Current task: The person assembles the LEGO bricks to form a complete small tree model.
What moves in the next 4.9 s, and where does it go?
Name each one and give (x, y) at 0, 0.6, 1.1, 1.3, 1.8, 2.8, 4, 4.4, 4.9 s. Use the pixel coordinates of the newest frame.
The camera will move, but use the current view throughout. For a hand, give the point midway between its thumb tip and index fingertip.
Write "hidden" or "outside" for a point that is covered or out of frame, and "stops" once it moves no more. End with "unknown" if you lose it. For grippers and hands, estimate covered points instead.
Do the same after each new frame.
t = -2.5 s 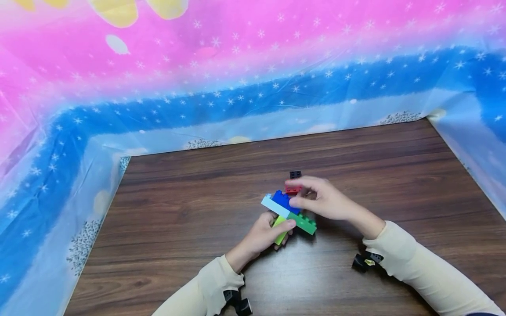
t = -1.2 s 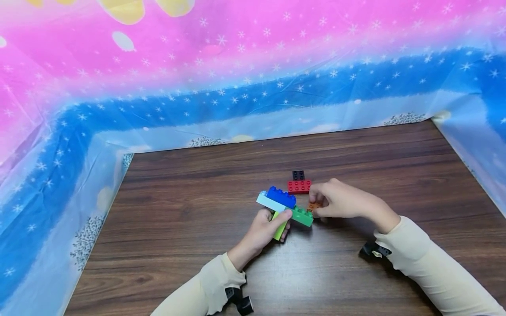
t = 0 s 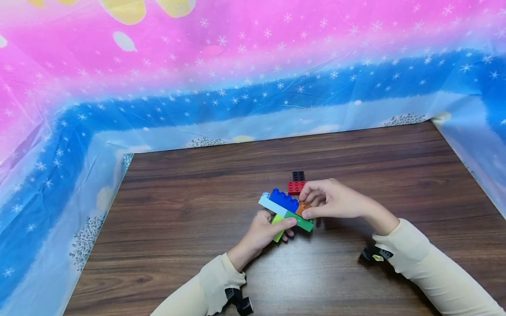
orange LEGO brick: (303, 209) (302, 209) (302, 209) (301, 209) (301, 209) (302, 211) (305, 213) (307, 216) (307, 219)
red LEGO brick: (297, 187) (297, 187) (297, 187) (297, 187) (297, 187) (297, 187) (298, 188) (314, 204) (311, 197)
right hand: (295, 206) (295, 208) (295, 208) (295, 208) (295, 209) (295, 208) (295, 193) (303, 207) (299, 195)

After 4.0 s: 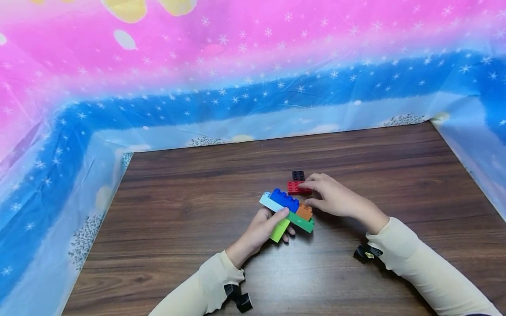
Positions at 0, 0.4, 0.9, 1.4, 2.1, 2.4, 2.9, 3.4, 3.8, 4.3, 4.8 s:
orange LEGO brick: (304, 212) (306, 215) (307, 218) (307, 220) (307, 222) stops
red LEGO brick: (298, 188) (314, 203) (311, 196) (303, 197) (300, 201) stops
right hand: (294, 193) (303, 206) (299, 194) (293, 192) (290, 197) (290, 198) stops

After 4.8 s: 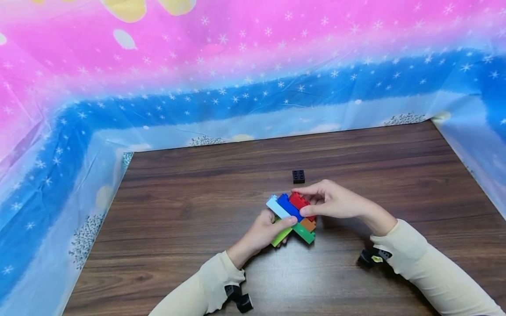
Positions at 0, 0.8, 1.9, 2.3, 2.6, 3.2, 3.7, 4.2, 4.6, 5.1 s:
orange LEGO brick: (308, 225) (307, 223) (306, 222) (306, 223) (306, 220) (305, 214) stops
black LEGO brick: (298, 176) (298, 176) (298, 176) (298, 176) (298, 176) (298, 176) (305, 188) (302, 184) (301, 188) (301, 189)
right hand: (289, 201) (289, 199) (289, 199) (289, 200) (288, 197) (289, 178) (295, 189) (294, 183) (295, 187) (293, 188)

